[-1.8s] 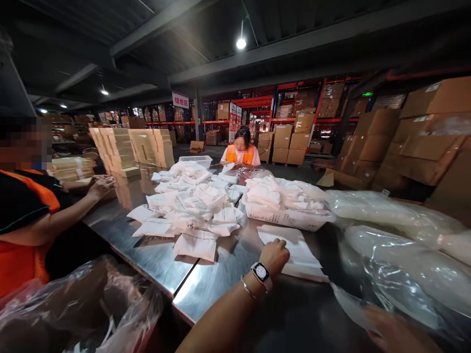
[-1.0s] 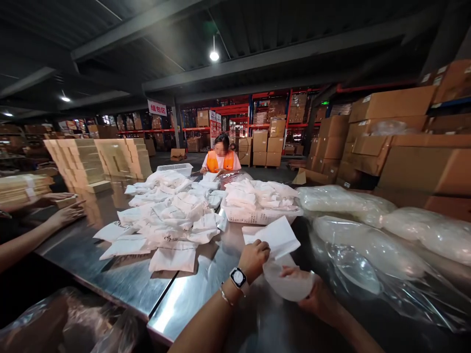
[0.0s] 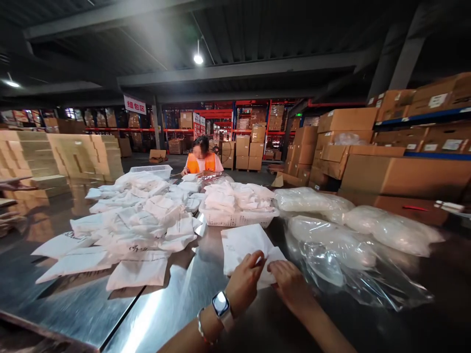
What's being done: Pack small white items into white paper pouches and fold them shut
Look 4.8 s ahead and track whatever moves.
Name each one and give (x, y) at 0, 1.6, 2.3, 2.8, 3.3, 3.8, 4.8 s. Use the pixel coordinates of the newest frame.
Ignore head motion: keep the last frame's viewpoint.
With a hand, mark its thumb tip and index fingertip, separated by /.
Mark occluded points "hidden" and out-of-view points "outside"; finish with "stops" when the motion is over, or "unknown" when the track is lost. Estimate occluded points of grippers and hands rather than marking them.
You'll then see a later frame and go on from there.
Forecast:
white paper pouch: (249, 249) (276, 323) (279, 334) (283, 350) outside outside (275, 351)
left hand: (253, 274)/(270, 267) (245, 352)/(247, 326) outside/(254, 319) outside/(238, 326) (231, 352)/(257, 328) outside (246, 332)/(256, 351)
right hand: (281, 279)/(268, 273) outside outside unknown

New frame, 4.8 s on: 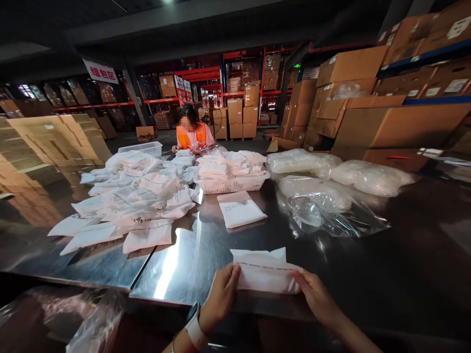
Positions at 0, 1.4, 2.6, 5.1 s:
white paper pouch: (263, 273) (265, 260) (206, 179) hidden
left hand: (240, 264)/(250, 274) (274, 287)/(267, 255) (203, 195)/(212, 192) (284, 270)/(280, 269)
right hand: (292, 267)/(282, 278) (293, 256)/(294, 269) (287, 253)/(275, 237) (300, 318)/(287, 298)

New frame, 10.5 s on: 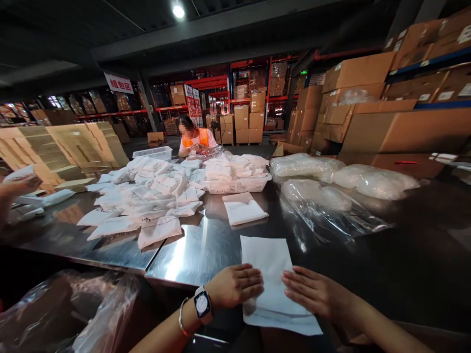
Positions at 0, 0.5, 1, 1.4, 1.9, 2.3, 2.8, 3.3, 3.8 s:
left hand: (256, 294)/(264, 290) (252, 297)/(261, 294) (241, 279)/(250, 288) (236, 279)/(247, 287) (237, 266)/(248, 268) (239, 262)/(249, 263) (239, 266)/(245, 282) (240, 259)/(248, 268) (239, 264)/(232, 254)
right hand: (298, 296)/(284, 293) (294, 308)/(277, 299) (295, 283)/(285, 279) (298, 287)/(290, 281) unknown

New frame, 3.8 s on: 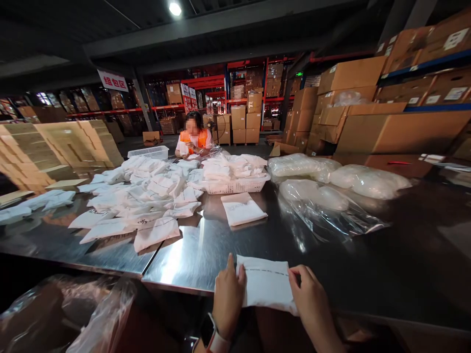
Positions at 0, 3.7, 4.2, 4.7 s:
translucent round pad: hidden (329, 229) (332, 265) (289, 274)
left hand: (239, 266)/(232, 255) (264, 252)/(264, 253) (262, 247)/(264, 250) (264, 237)/(265, 239)
right hand: (292, 267)/(291, 278) (341, 239)/(344, 248) (340, 291)/(327, 273) (306, 288)/(289, 277)

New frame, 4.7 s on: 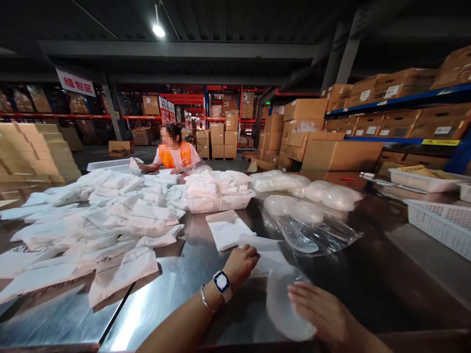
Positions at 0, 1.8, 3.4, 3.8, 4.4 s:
white paper pouch: (263, 255) (264, 239) hidden (271, 250) (277, 262)
left hand: (257, 259)/(256, 261) (253, 260)/(260, 243) unknown

